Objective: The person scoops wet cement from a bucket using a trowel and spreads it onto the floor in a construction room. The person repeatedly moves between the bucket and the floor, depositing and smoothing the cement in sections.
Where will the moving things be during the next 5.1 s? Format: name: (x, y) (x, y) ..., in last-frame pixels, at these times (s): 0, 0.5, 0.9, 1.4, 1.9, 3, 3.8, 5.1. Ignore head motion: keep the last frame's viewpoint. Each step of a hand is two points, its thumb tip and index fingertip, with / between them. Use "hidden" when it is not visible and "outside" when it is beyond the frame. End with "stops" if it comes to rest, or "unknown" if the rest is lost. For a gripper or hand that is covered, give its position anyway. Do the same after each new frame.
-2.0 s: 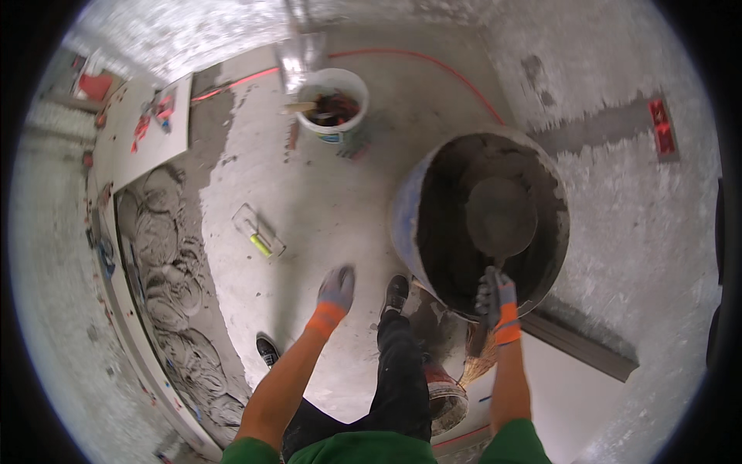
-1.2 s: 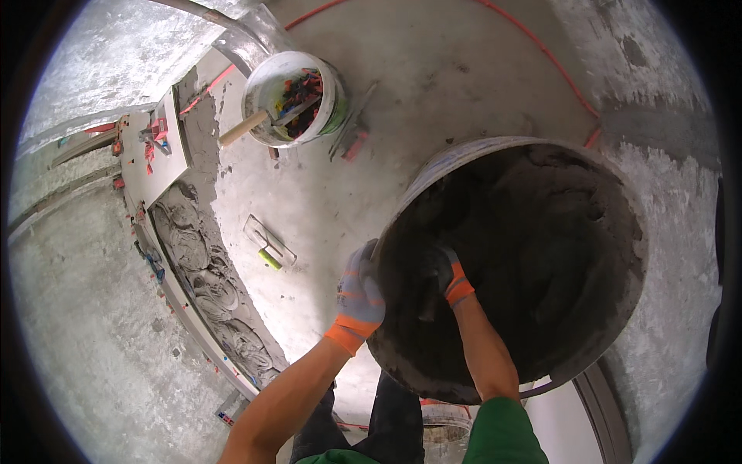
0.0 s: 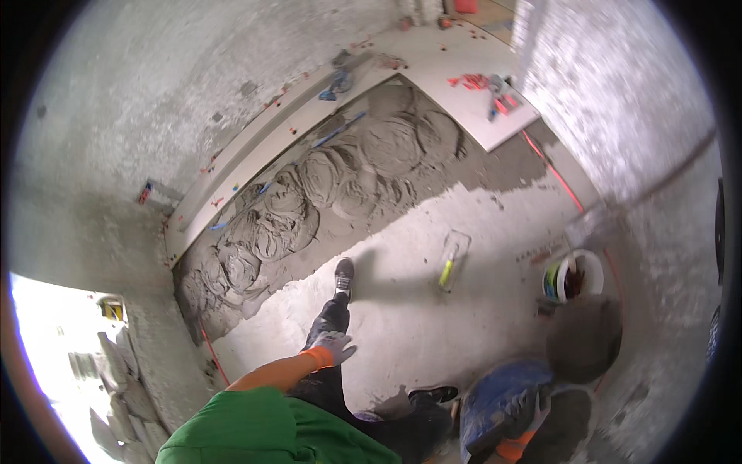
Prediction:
round metal scoop trowel: (574, 357) (337, 122) (359, 117) (504, 401) (507, 414) (512, 389) (531, 422) (150, 217)
left hand: (356, 350)/(350, 344) (317, 312)/(318, 299) (319, 307)/(320, 298) (367, 337)/(365, 330) (519, 380)/(525, 370) (527, 394)/(528, 378) (504, 383)/(504, 381) (274, 376)/(273, 370)
right hand: (537, 388)/(534, 391) (336, 131)/(337, 143) (360, 145)/(353, 163) (478, 420)/(466, 424) (499, 415)/(492, 415) (503, 398)/(500, 395) (515, 452)/(515, 452) (164, 239)/(167, 250)

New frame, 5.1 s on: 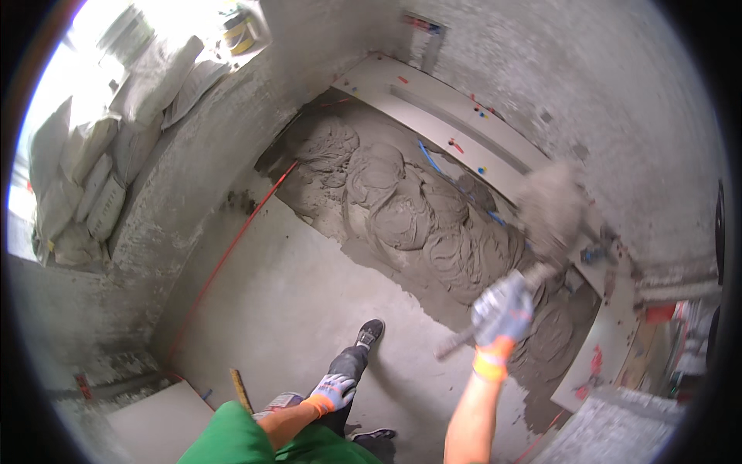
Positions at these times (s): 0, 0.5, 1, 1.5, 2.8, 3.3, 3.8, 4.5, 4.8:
round metal scoop trowel: (545, 232) (465, 103) (500, 217) (509, 442) outside hidden hidden outside outside
left hand: (352, 393)/(353, 383) (351, 394)/(349, 387) (341, 384)/(340, 375) (339, 396)/(341, 392) outside outside outside outside outside
right hand: (520, 278)/(509, 297) (460, 141)/(450, 162) (503, 247)/(492, 259) (482, 458)/outside outside outside (365, 463)/(362, 461) outside outside

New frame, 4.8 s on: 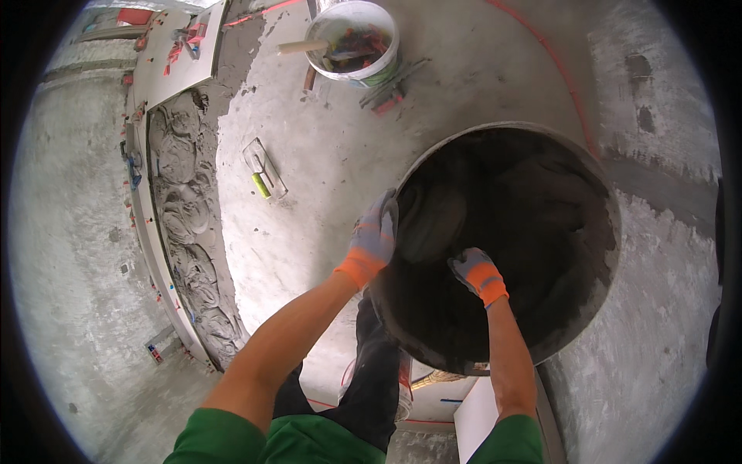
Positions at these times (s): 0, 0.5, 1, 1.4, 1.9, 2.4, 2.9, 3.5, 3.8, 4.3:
round metal scoop trowel: (436, 230) (511, 304) (190, 369) (171, 390) (222, 370) (180, 395) (181, 360) (584, 383) (538, 257) hidden
left hand: (386, 213)/(386, 195) (259, 351)/(271, 354) (277, 418)/(289, 417) (306, 439)/(311, 435) (333, 434)/(335, 431) (310, 433)/(314, 429) (291, 422)/(298, 422) (254, 378)/(261, 379) (321, 281)/(328, 270) (378, 251)/(376, 226)
right hand: (452, 260)/(461, 265) (503, 350)/(500, 350) (229, 394)/(242, 399) (178, 394)/(177, 395) (227, 370)/(229, 371) (182, 393)/(184, 400) (220, 390)/(228, 387) (568, 419)/(559, 422) (550, 279)/(552, 273) (472, 293)/(474, 296)

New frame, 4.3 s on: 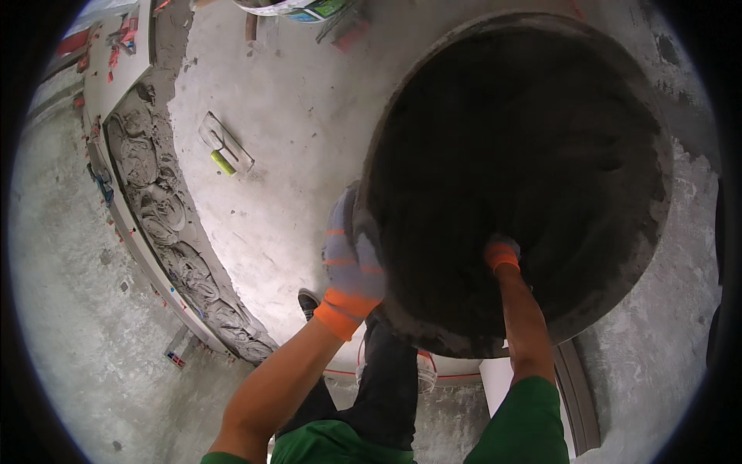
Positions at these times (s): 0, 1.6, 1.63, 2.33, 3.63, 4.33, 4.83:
round metal scoop trowel: hidden (510, 205) (515, 215) hidden (203, 374) (209, 362) (217, 336)
left hand: (363, 229)/(355, 191) (377, 251)/(350, 217) (373, 272)/(347, 238) (289, 390)/(296, 385) (277, 419)/(273, 425) stops
right hand: (489, 245)/(492, 247) (498, 251)/(501, 251) (507, 270)/(512, 267) outside (216, 367)/(219, 365) (218, 356)/(222, 354) (223, 333)/(228, 330)

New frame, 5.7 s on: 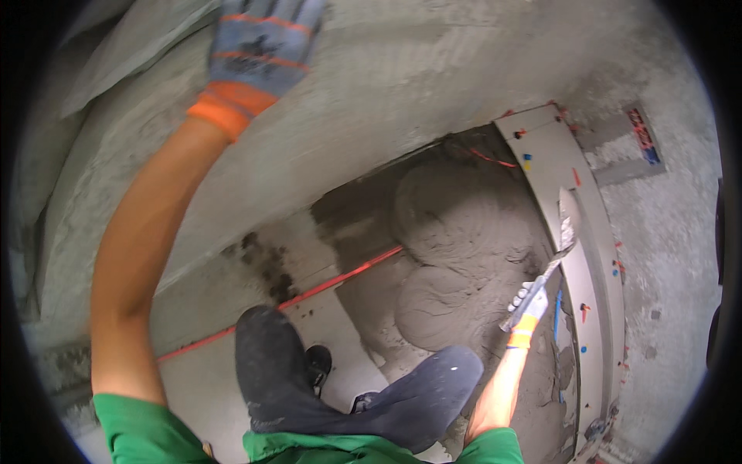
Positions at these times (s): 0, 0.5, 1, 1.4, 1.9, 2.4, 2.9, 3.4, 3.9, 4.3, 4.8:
round metal scoop trowel: (563, 235) (363, 238) (362, 236) (357, 243) (445, 324) outside outside outside outside outside outside
left hand: (304, 18)/outside (320, 13)/outside (321, 14)/outside (319, 23)/outside (311, 114)/(321, 67) (166, 357)/(163, 353) outside outside outside outside outside
right hand: (542, 281)/(526, 286) (380, 274)/(389, 278) (368, 279)/(378, 284) (361, 292)/(372, 300) (429, 416)/(402, 429) outside outside outside outside outside outside

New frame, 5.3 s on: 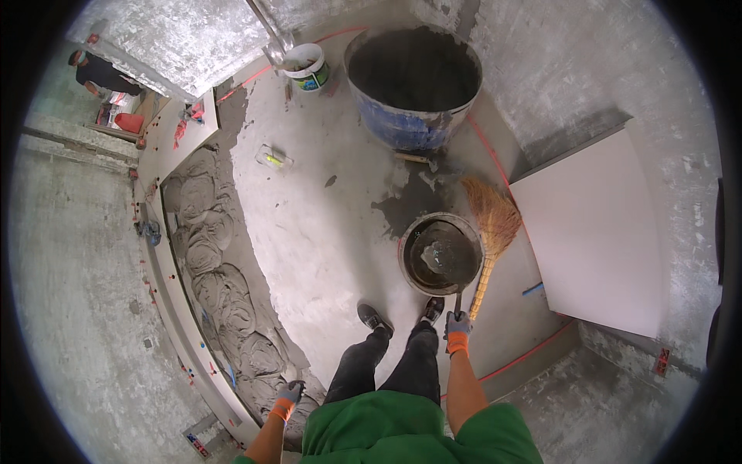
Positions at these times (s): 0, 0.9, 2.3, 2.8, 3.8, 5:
round metal scoop trowel: (450, 264) (447, 263) (402, 114) (397, 84) (408, 53) (212, 435)
left hand: (299, 382)/(304, 381) (269, 281)/(274, 285) (367, 49)/(366, 47) (367, 51)/(365, 49) (309, 82)/(306, 90) (487, 327)/(485, 317)
right hand: (449, 313)/(452, 317) (448, 293)/(449, 300) (381, 119)/(381, 121) (393, 86)/(391, 87) (402, 75)/(409, 75) (231, 425)/(223, 420)

